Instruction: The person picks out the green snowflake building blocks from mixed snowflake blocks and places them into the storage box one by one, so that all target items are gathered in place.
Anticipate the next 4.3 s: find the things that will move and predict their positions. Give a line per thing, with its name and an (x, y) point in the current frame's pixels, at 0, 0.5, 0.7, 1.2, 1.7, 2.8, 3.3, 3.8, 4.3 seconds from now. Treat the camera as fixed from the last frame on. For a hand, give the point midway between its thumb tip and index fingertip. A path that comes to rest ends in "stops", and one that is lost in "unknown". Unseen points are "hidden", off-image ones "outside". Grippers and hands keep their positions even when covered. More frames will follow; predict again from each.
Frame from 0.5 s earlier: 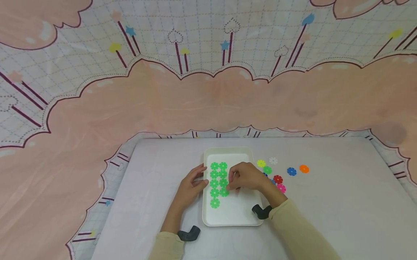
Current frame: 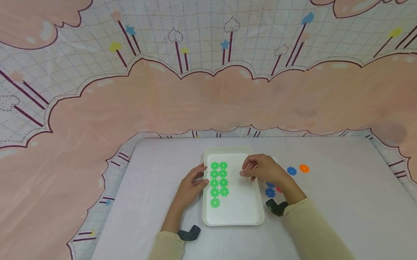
right hand: (238, 172) (252, 163) (256, 162) (264, 163) (263, 167) (264, 170) (264, 168) (262, 168) (257, 165)

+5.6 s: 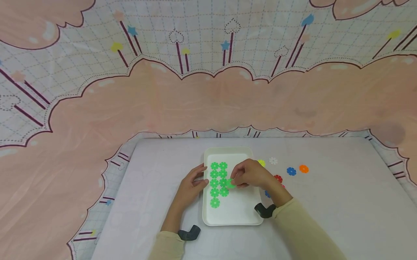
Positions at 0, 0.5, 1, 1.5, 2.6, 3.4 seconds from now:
green snowflake block: (231, 183) (225, 193) (225, 199) (225, 202) stops
right hand: (228, 181) (222, 189) (220, 194) (221, 197) stops

